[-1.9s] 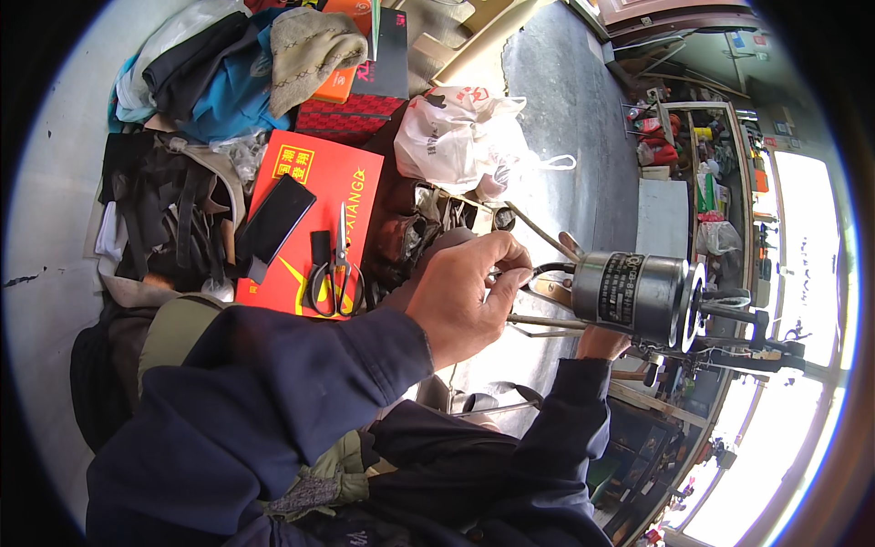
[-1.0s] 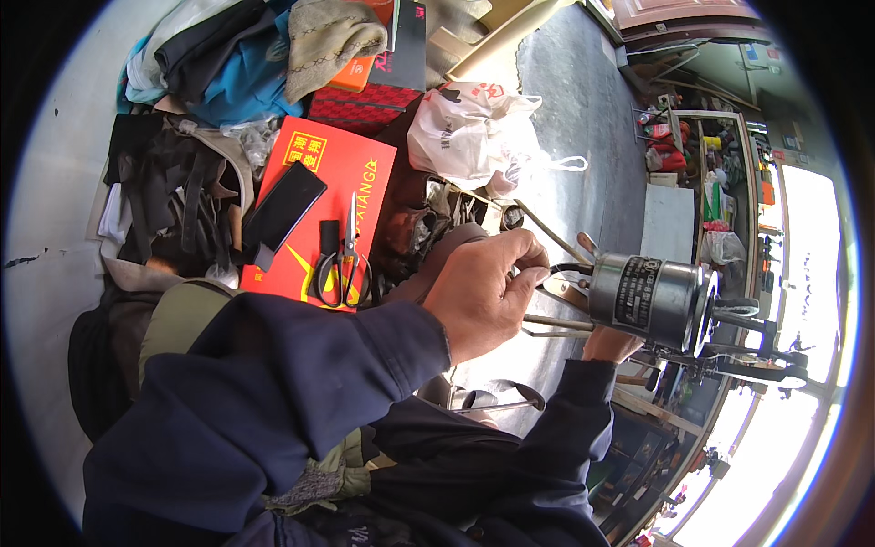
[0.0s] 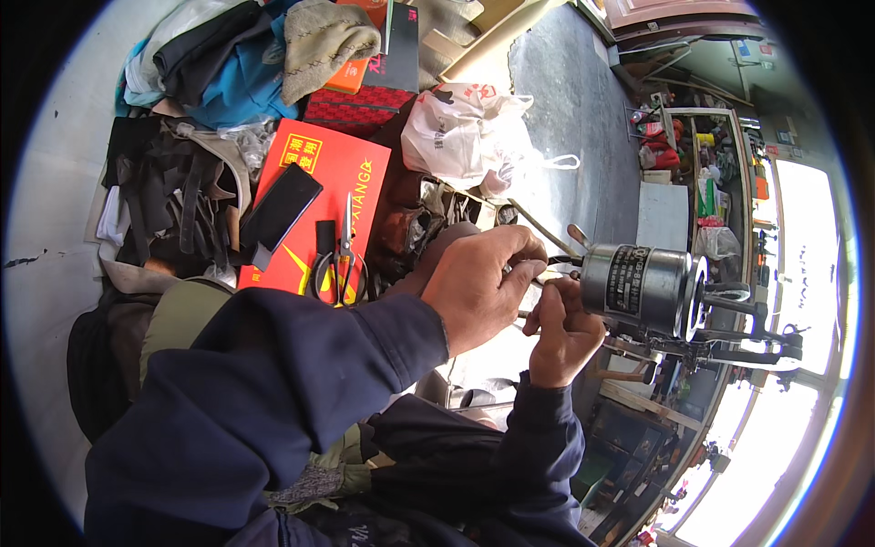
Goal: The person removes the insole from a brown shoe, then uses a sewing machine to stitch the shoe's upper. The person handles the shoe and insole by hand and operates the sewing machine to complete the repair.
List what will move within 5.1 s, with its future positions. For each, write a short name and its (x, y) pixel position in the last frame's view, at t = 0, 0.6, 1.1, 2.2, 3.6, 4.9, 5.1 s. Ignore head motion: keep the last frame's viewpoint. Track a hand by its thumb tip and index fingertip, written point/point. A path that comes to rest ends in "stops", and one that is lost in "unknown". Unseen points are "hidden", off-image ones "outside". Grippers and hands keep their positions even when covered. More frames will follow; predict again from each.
brown fuzzy platform shoe: (439, 258) (439, 258) (439, 258) (450, 272) (433, 290) (407, 396) (415, 392)
left hand: (536, 268)/(536, 259) (529, 290)/(512, 302) (521, 289)/(509, 302) (475, 301)/(454, 308) (441, 267)/(437, 253) (442, 402)/(416, 301) (449, 396)/(416, 294)
right hand: (549, 289)/(545, 282) (603, 312)/(608, 299) (585, 290)/(596, 273) (430, 317)/(424, 322) (450, 298)/(449, 289) (422, 413)/(425, 390) (448, 403)/(436, 377)

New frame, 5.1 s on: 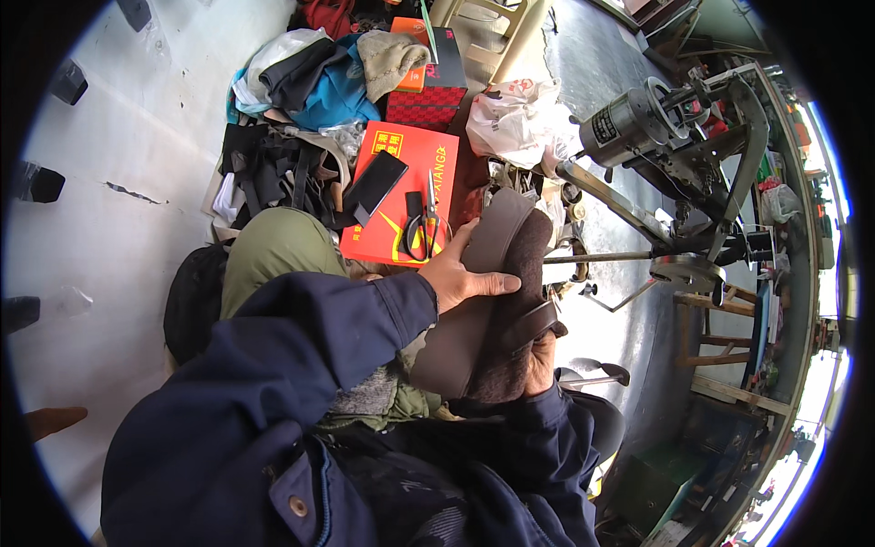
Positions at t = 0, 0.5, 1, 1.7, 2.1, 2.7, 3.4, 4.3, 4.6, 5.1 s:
brown fuzzy platform shoe: (489, 304) (489, 310) (498, 304) (495, 310) (497, 313) (503, 309) (490, 312) (487, 314) (486, 317) (491, 323)
left hand: (515, 286)/(486, 224) (518, 287)/(490, 229) (524, 290)/(496, 222) (523, 286)/(493, 236) (522, 293)/(491, 234) (527, 288)/(496, 227) (518, 280)/(494, 232) (513, 264)/(495, 235) (516, 267)/(485, 234) (525, 279)/(509, 248)
right hand: (522, 320)/(510, 298) (534, 309)/(502, 290) (540, 306)/(515, 282) (537, 325)/(523, 299) (518, 323)/(513, 302) (554, 338)/(531, 312) (541, 331)/(521, 305) (510, 345)/(510, 319) (508, 347)/(507, 322) (513, 354)/(511, 329)

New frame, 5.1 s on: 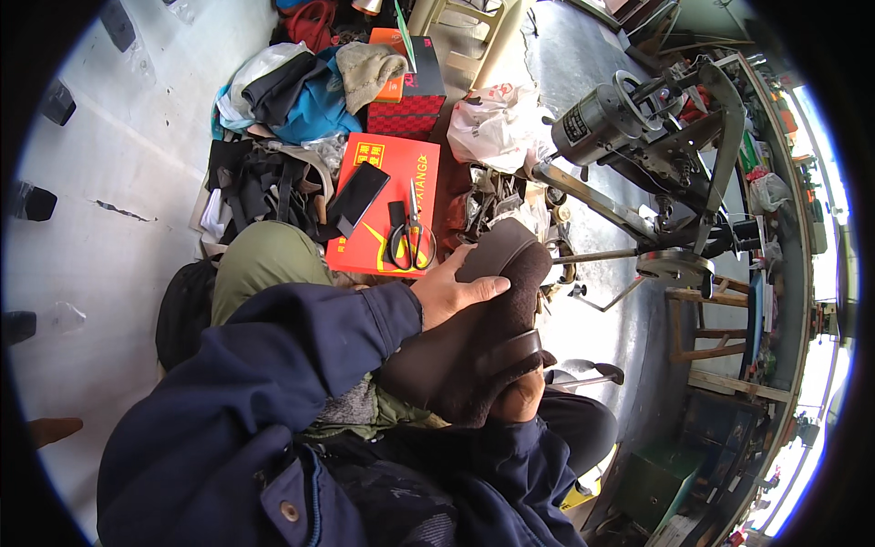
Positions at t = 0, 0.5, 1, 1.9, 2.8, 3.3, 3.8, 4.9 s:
brown fuzzy platform shoe: (473, 328) (475, 330) (483, 315) (475, 300) (458, 308) (465, 312) (464, 310) (481, 317)
left hand: (504, 283)/(490, 253) (509, 300)/(494, 253) (506, 304)/(488, 239) (461, 262)/(463, 259) (456, 248)/(465, 252) (473, 256)/(490, 266) (486, 271)/(463, 247) (495, 280)/(469, 242)
right hand: (498, 359)/(495, 333) (539, 379)/(513, 330) (528, 340)/(516, 293) (512, 343)/(497, 290) (474, 363)/(473, 323) (486, 356)/(482, 329) (476, 329)/(480, 305) (496, 323)/(489, 296)

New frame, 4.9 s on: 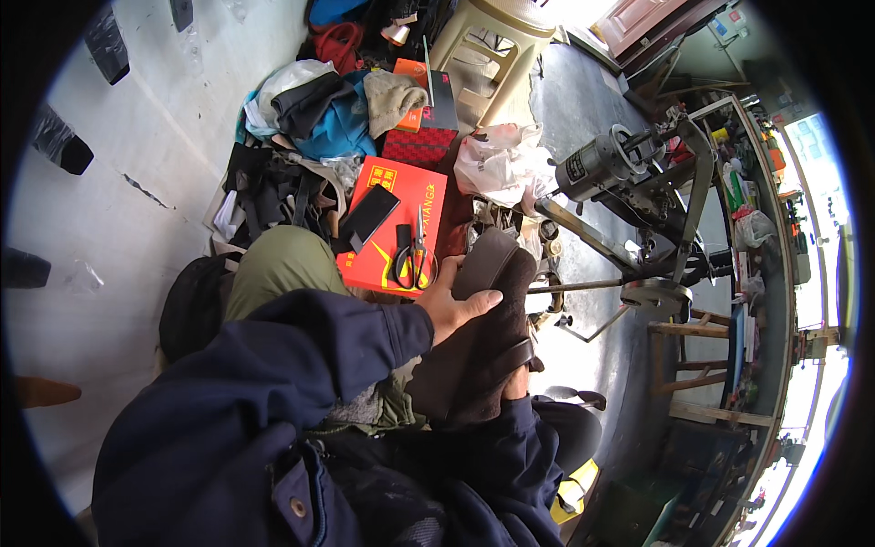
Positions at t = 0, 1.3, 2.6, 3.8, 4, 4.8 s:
left hand: (497, 296)/(474, 264) (502, 293)/(469, 263) (502, 301)/(463, 273) (499, 305)/(466, 272) (497, 305)/(465, 274) (496, 308)/(462, 278)
right hand: (495, 337)/(488, 314) (524, 346)/(502, 318) (482, 348)/(494, 331) (496, 345)/(486, 323) (494, 343)/(485, 321) (483, 348)/(485, 328)

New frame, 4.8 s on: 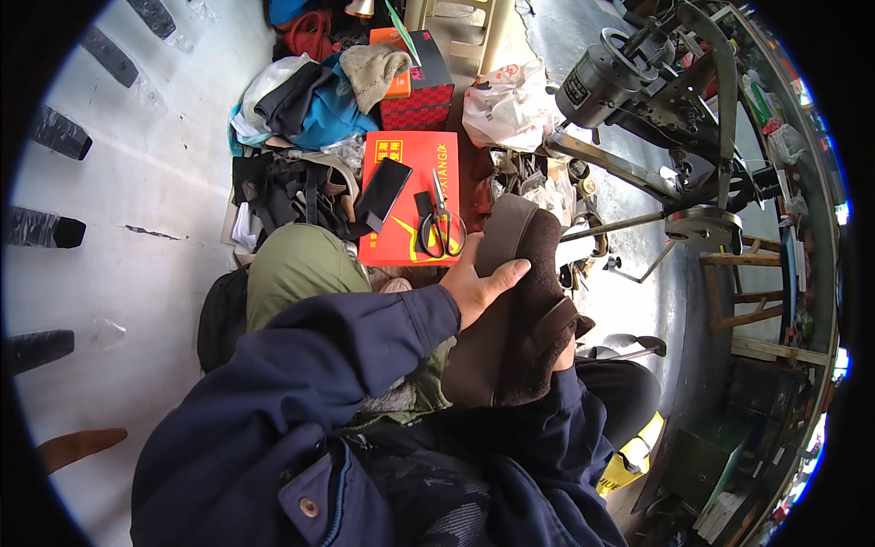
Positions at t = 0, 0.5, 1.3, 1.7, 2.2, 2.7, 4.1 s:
left hand: (524, 266)/(488, 238) (526, 268)/(508, 242) (527, 297)/(508, 243) (525, 298)/(505, 244) (513, 326)/(498, 242) (514, 324)/(503, 249) (510, 326)/(497, 249)
right hand: (521, 311)/(521, 288) (563, 343)/(542, 309) (540, 332)/(528, 303) (541, 326)/(525, 302) (533, 321)/(519, 310) (518, 315)/(508, 307) (527, 317)/(526, 297)

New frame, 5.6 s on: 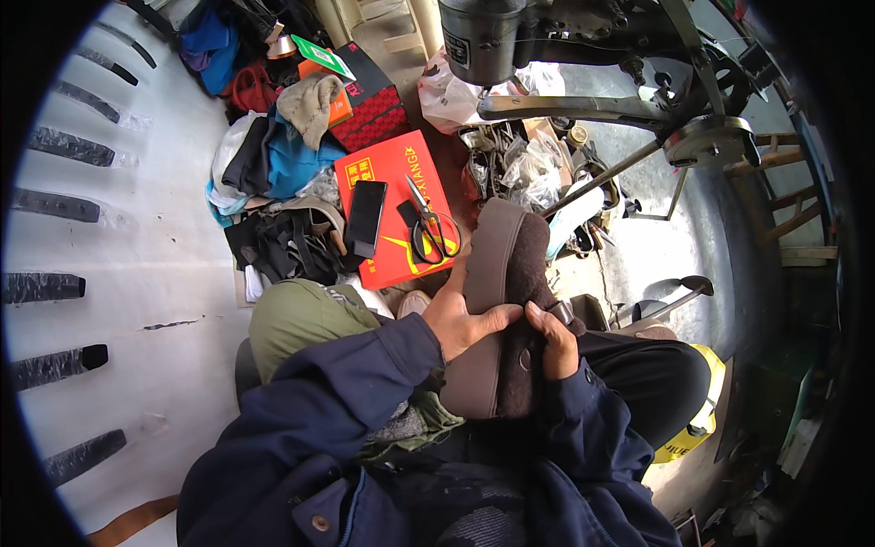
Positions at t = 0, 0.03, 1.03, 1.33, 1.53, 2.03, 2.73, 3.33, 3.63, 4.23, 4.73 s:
brown fuzzy platform shoe: (500, 309) (501, 309) (502, 305) (502, 307) (502, 307) (502, 303) (504, 303) (505, 304) (513, 300) stops
left hand: (518, 315)/(489, 245) (518, 314)/(489, 245) (516, 303)/(480, 238) (498, 274)/(475, 238) (498, 273)/(475, 237) (500, 273)/(490, 234) (514, 314)/(483, 231) (510, 317)/(482, 232) (524, 314)/(492, 230) (521, 263)/(495, 239) (522, 265)/(498, 235)
right hand: (534, 308)/(515, 304) (535, 307)/(515, 303) (529, 305)/(518, 289) (523, 303)/(515, 284) (524, 303)/(517, 283) (524, 305)/(520, 283) (529, 306)/(523, 287) (533, 307)/(510, 293) (539, 308)/(523, 304) stops

